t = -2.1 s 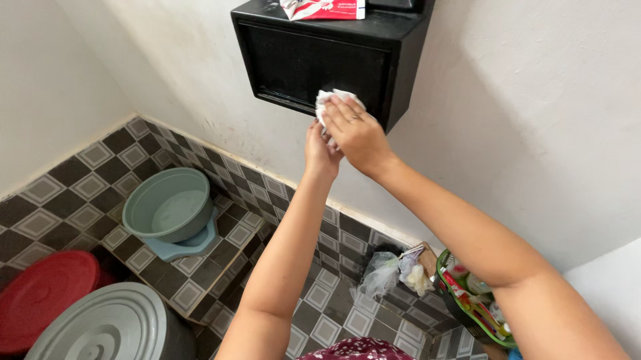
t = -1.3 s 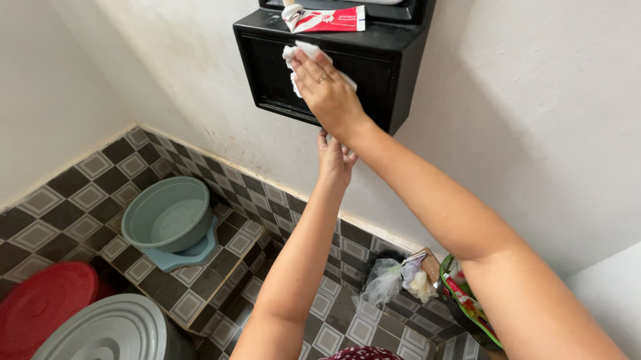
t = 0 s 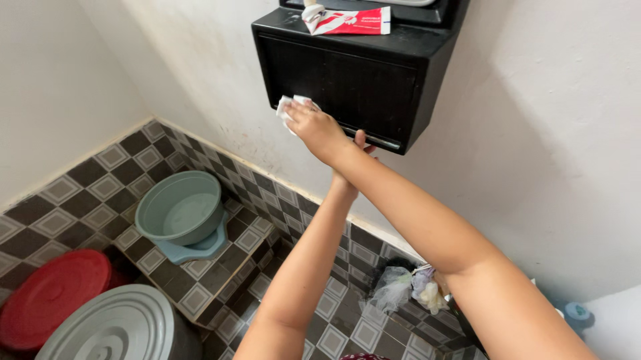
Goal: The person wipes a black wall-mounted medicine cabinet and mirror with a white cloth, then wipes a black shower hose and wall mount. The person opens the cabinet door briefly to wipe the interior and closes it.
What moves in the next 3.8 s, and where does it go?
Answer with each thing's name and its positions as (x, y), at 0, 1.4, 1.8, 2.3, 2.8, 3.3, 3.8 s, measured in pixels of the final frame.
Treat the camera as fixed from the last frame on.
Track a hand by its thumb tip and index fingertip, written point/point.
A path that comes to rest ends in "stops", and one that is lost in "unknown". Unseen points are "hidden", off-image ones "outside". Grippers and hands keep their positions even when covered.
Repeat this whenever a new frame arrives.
crumpled white cloth: (292, 110) (436, 60) (434, 69) (434, 47) (392, 35) (381, 32) (390, 39)
left hand: (362, 134)/(364, 137) (323, 98)/(311, 91) (326, 16)/(301, 22) (311, 22)/(276, 20) (286, 43)/(267, 38) (368, 159)/(362, 153) (385, 152)/(378, 145)
right hand: (292, 127)/(287, 117) (436, 94)/(433, 57) (432, 96)/(427, 73) (448, 49)/(439, 26) (406, 35)/(396, 27) (400, 29)/(382, 26) (404, 36)/(396, 35)

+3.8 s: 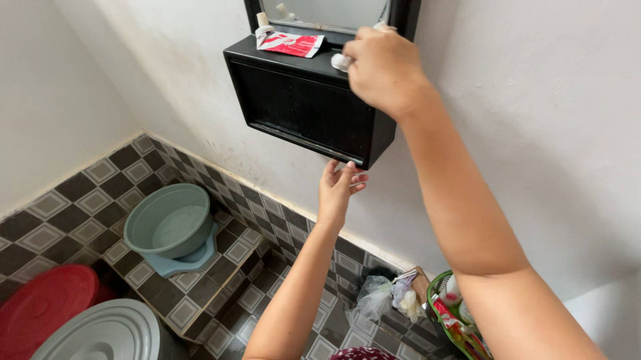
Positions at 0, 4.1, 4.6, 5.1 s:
crumpled white cloth: (343, 61) outside outside outside
left hand: (351, 161)/(348, 155) (356, 166)/(312, 157) stops
right hand: (354, 58)/(348, 57) outside outside outside

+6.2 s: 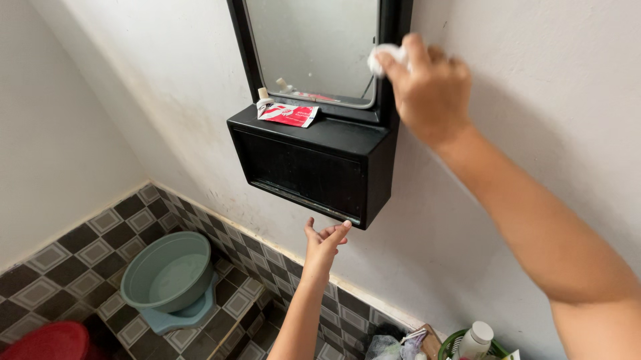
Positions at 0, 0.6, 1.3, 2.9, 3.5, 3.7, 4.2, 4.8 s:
crumpled white cloth: (386, 58) (360, 124) (385, 130) outside (355, 132) (365, 138) (361, 222) (385, 207)
left hand: (348, 223)/(309, 221) (348, 223)/(310, 220) (347, 223)/(310, 219) (347, 228)/(292, 215) stops
right hand: (396, 65)/(384, 59) (377, 128)/(360, 128) (398, 135)/(380, 134) (411, 21)/outside (362, 135)/(357, 133) (340, 148)/(332, 133) (358, 233)/(346, 222) (381, 213)/(379, 206)

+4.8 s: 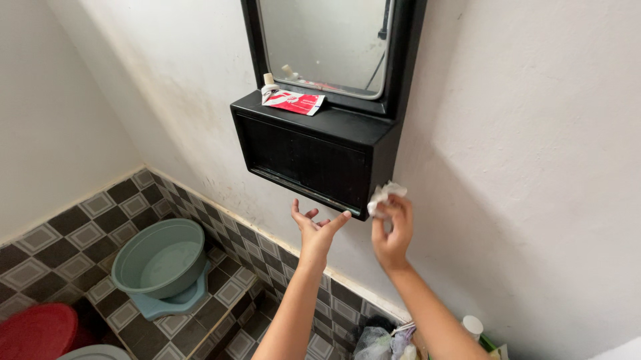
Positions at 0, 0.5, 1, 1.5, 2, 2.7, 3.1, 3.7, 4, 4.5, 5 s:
crumpled white cloth: (386, 197) (399, 154) (389, 165) (403, 133) (352, 129) (377, 231) (268, 230) (259, 173) (299, 195) (321, 215) (405, 260)
left hand: (348, 212)/(293, 200) (350, 214)/(295, 201) (352, 215)/(296, 201) (349, 217)/(294, 202) (348, 214)/(293, 201) (320, 229)/(305, 218) (266, 230)/(257, 222) (257, 177)/(252, 171) (303, 204)/(299, 196) (326, 221)/(322, 217) (403, 266)/(401, 255)
right hand: (380, 204)/(380, 196) (395, 180)/(396, 163) (396, 173)/(395, 155) (400, 156)/(396, 144) (375, 144)/(357, 133) (383, 237)/(388, 231) (332, 280)/(333, 267) (385, 301)/(384, 295) (373, 309)/(370, 306) (376, 324)/(372, 319) (416, 284)/(410, 269)

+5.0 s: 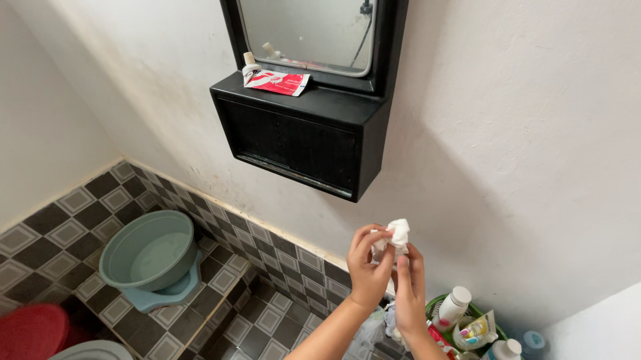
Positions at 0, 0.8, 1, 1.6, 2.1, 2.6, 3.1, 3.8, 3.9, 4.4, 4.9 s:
crumpled white cloth: (394, 238) (373, 170) (381, 163) (375, 131) (350, 171) (198, 171) (225, 100) (239, 109) (270, 120) (220, 104) (243, 176)
left hand: (392, 244)/(390, 234) (324, 232)/(310, 212) (334, 228)/(324, 203) (357, 238)/(348, 198) (319, 216)/(315, 190) (212, 173)/(193, 167) (233, 112)/(223, 93) (247, 123)/(239, 102) (280, 140)/(278, 117) (233, 126)/(237, 104) (240, 179)/(242, 166)
right hand: (406, 261)/(400, 247) (367, 182)/(366, 170) (376, 171)/(387, 155) (369, 145)/(372, 130) (338, 183)/(335, 175) (331, 216)/(334, 199) (342, 201)/(368, 170) stops

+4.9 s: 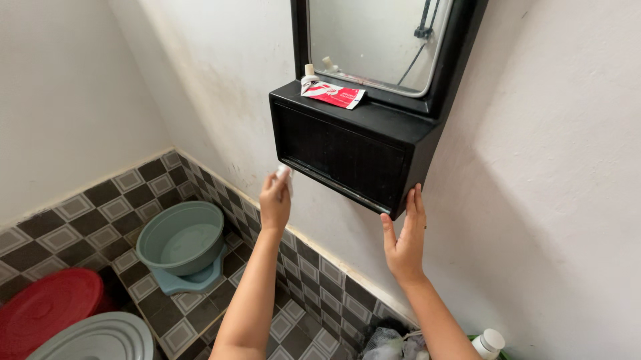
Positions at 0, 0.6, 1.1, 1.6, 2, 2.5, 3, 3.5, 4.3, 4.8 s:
crumpled white cloth: (284, 177) (279, 158) (323, 190) (312, 185) (352, 135) (358, 165) (374, 189) (376, 193) (373, 118) (380, 133)
left hand: (282, 180)/(285, 167) (281, 166)/(284, 149) (332, 206)/(330, 189) (314, 192)/(313, 177) (355, 166)/(367, 149) (359, 189)/(373, 175) (373, 202)/(390, 194) (376, 206)/(390, 194) (371, 146)/(384, 126) (369, 161)/(386, 142)

